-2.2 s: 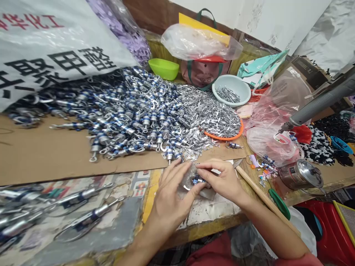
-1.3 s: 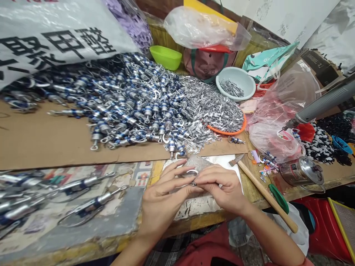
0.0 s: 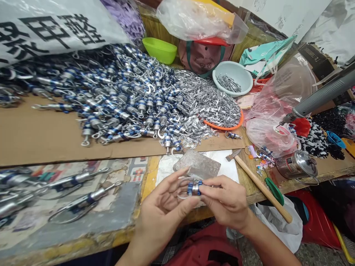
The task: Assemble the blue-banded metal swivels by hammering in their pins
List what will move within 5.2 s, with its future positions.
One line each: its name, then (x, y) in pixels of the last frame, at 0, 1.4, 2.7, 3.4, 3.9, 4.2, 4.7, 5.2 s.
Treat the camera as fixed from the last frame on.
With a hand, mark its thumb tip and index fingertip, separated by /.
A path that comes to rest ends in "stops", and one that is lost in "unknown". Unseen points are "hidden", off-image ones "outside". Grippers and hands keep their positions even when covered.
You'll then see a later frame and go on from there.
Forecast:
wooden-handled hammer: (260, 185) (260, 185) (241, 189) (255, 177) (256, 179) (257, 180) stops
left hand: (194, 193)/(186, 170) (195, 184)/(176, 177) (197, 185)/(177, 177) (196, 184)/(181, 171) (192, 184)/(188, 171) (187, 186)/(195, 179) (192, 187)/(191, 170) (192, 190)/(197, 188)
right hand: (203, 199)/(196, 195) (188, 178)/(184, 175) (234, 191)/(214, 177) (246, 176)/(243, 159) (202, 143)/(200, 143) (209, 142)/(202, 144) (198, 175)/(197, 175) (206, 200)/(199, 199)

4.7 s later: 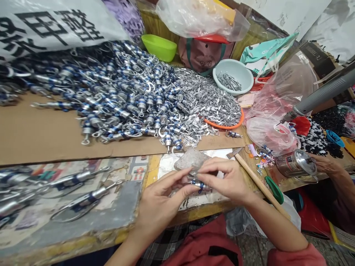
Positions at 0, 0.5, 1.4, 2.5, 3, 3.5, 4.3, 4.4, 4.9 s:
wooden-handled hammer: (258, 183) (258, 183) (258, 183) (258, 183) (258, 183) (258, 183) (249, 182) (246, 191) (247, 194)
left hand: (194, 185)/(192, 168) (193, 189)/(198, 187) (198, 181)/(186, 162) (198, 182)/(184, 161) (197, 182)/(184, 160) stops
right hand: (199, 174)/(199, 173) (208, 199)/(200, 198) (222, 134)/(217, 135) (211, 144)/(208, 145) (198, 178)/(198, 179) (185, 178)/(184, 176) (244, 184)/(238, 170) (243, 195)/(229, 182) (241, 195)/(226, 179)

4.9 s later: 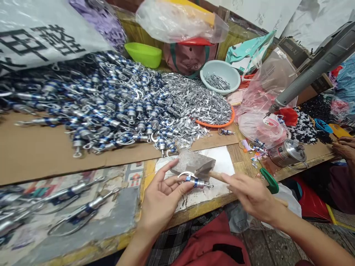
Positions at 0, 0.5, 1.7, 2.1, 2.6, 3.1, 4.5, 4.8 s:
wooden-handled hammer: (241, 185) hidden (248, 173) stops
left hand: (194, 180)/(177, 160) (190, 182)/(190, 182) (193, 186)/(195, 187) (194, 190)/(185, 168) (195, 188)/(188, 176) (190, 184)/(174, 176) (191, 182)/(171, 179) (191, 182)/(172, 178)
right hand: (236, 187)/(220, 174) (219, 139)/(210, 136) (210, 195)/(199, 196) (201, 182)/(198, 182) (202, 137)/(199, 141) (204, 146)/(195, 146) (196, 172)/(188, 172) (202, 168)/(187, 173)

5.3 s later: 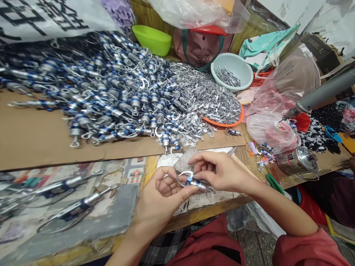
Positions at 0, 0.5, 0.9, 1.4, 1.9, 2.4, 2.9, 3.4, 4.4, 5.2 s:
wooden-handled hammer: (252, 176) (255, 180) (247, 182) (247, 183) (252, 182) (257, 182) (262, 182) stops
blue-banded metal swivel: (195, 182) (196, 182) (194, 181) (194, 181) (147, 201) (58, 237) stops
blue-banded metal swivel: (166, 140) (166, 140) (166, 140) (166, 140) (166, 140) (164, 142) (220, 212) (216, 220) (194, 188) (197, 195)
left hand: (197, 186)/(176, 179) (198, 186)/(176, 178) (198, 185)/(177, 178) (194, 190)/(172, 179) (156, 150)/(160, 144) (171, 150)/(162, 131) (225, 203)/(220, 200) (217, 227)/(221, 208) (200, 190)/(195, 184) (197, 192)/(199, 184)
right hand: (199, 176)/(188, 168) (239, 166)/(240, 158) (241, 181)/(229, 167) (240, 181)/(229, 165) (219, 140)/(216, 139) (218, 134)/(211, 134) (210, 150)/(200, 145) (214, 149)/(206, 143) (209, 182)/(212, 178) (206, 198)/(211, 185)

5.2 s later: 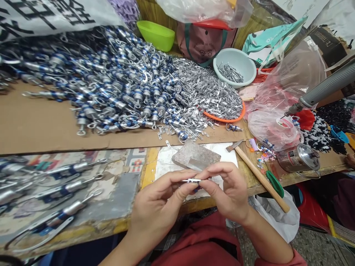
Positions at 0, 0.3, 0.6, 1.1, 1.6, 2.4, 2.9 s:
wooden-handled hammer: (258, 176) (258, 176) (258, 176) (258, 176) (258, 176) (258, 176) (251, 173)
blue-banded metal swivel: (192, 184) (195, 183) (196, 184) (198, 182) (198, 178) stops
left hand: (193, 182)/(196, 175) (191, 179)/(193, 179) (191, 180)/(193, 183) (197, 179)/(187, 155) (199, 177)/(177, 153) (198, 176)/(170, 151) (198, 175)/(170, 151)
right hand: (201, 187)/(206, 174) (205, 197)/(194, 195) (209, 189)/(196, 191) (209, 165)/(204, 166) (211, 135)/(206, 135) (219, 176)/(203, 171) (246, 175)/(238, 162)

